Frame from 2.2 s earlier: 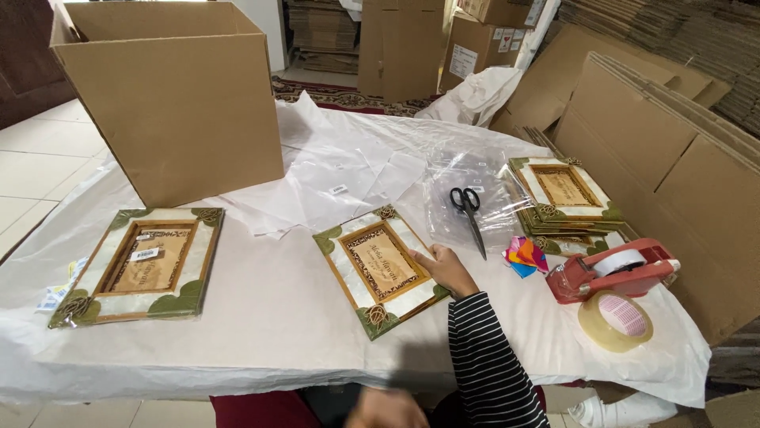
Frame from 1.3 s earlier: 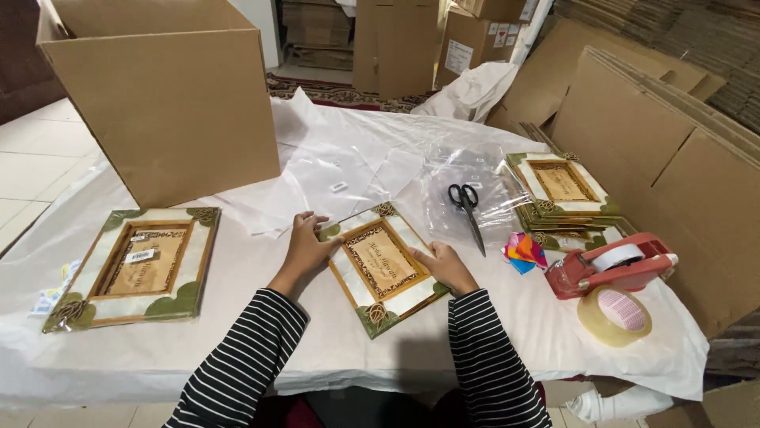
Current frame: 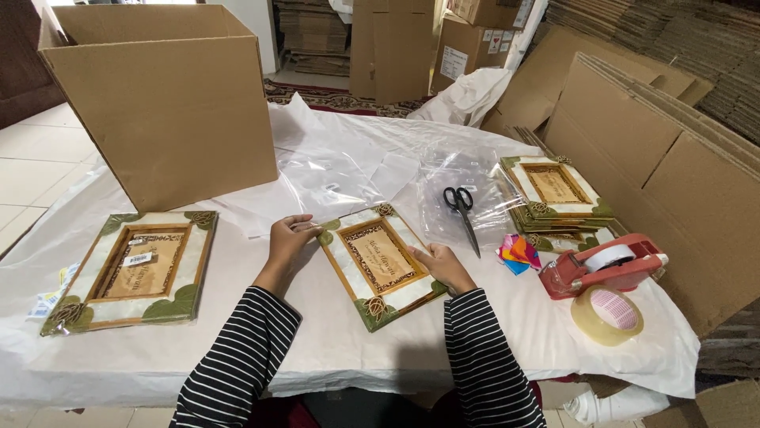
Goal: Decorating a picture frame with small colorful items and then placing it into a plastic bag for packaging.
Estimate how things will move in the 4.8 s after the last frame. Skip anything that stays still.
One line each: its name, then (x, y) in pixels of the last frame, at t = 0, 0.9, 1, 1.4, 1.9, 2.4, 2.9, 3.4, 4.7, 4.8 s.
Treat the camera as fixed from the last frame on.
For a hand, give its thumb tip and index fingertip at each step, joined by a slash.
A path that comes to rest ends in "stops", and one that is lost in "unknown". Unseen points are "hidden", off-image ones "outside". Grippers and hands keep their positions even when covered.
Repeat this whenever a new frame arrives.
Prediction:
left hand: (325, 232)/(313, 217) (321, 230)/(312, 216) (324, 230)/(312, 216) (316, 225)/(308, 217) (313, 224)/(302, 219) (310, 212)/(302, 210) (308, 215)/(306, 210) (304, 223)/(308, 215) stops

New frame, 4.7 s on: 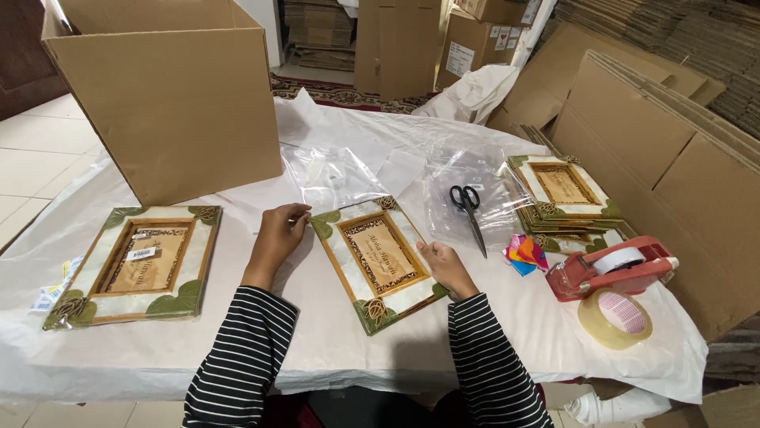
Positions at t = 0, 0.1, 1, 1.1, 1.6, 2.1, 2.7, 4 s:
clear plastic bag: (331, 177) (330, 178) (333, 178) (340, 174) (355, 174) (355, 174) (353, 177) (346, 178)
left hand: (306, 219)/(310, 210) (306, 220)/(310, 210) (305, 224)/(309, 211) (306, 222)/(310, 210) (304, 222)/(307, 191) (317, 215)/(330, 191) (322, 205)/(324, 198) (311, 217)/(319, 191)

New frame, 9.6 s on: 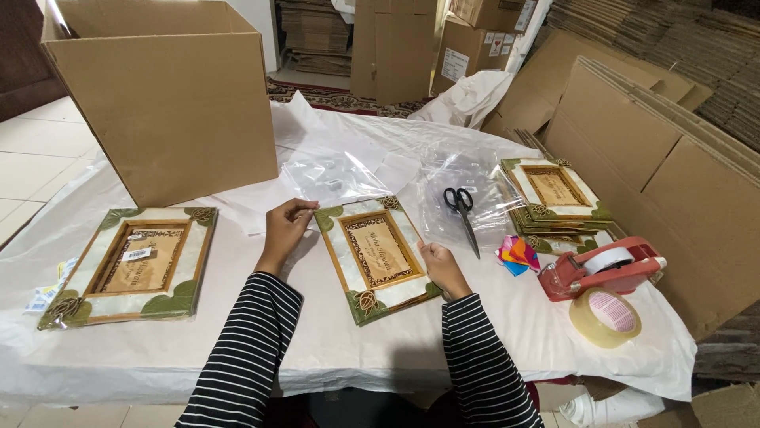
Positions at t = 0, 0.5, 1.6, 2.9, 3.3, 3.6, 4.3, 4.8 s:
green and white picture frame: (376, 257) (377, 258) (376, 256) (370, 256) (359, 262) (349, 271) (352, 276) (352, 276)
left hand: (311, 214)/(315, 205) (310, 217)/(316, 213) (310, 217)/(312, 205) (302, 202)/(300, 190) (301, 214)/(287, 192) (302, 215)/(289, 193) (306, 214)/(292, 190) (308, 219)/(297, 198)
right hand: (422, 246)/(418, 257) (420, 246)/(417, 258) (423, 243)/(421, 259) (419, 243)/(416, 258) (403, 252)/(405, 269) (395, 259)/(401, 281) (393, 202)/(395, 206) (392, 211)/(394, 203)

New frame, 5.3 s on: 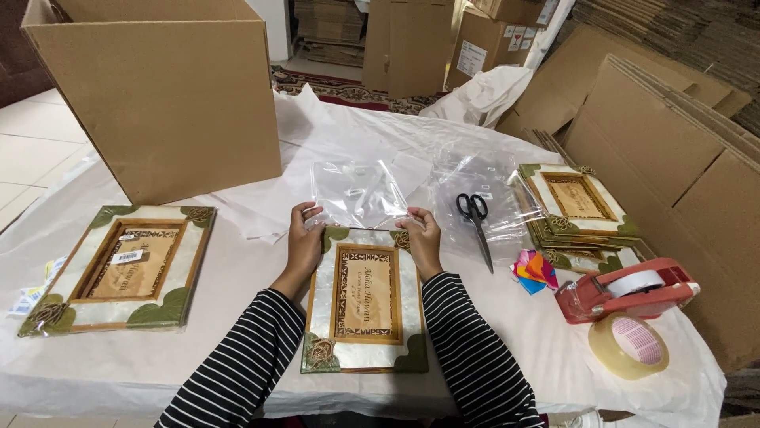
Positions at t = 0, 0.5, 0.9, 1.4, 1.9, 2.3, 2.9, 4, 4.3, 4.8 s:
left hand: (321, 225)/(310, 204) (322, 226)/(311, 204) (323, 225)/(296, 205) (338, 229)/(322, 214) (328, 224)/(315, 206) (327, 225)/(322, 205) (323, 225)/(324, 206) (315, 221)/(323, 213) stops

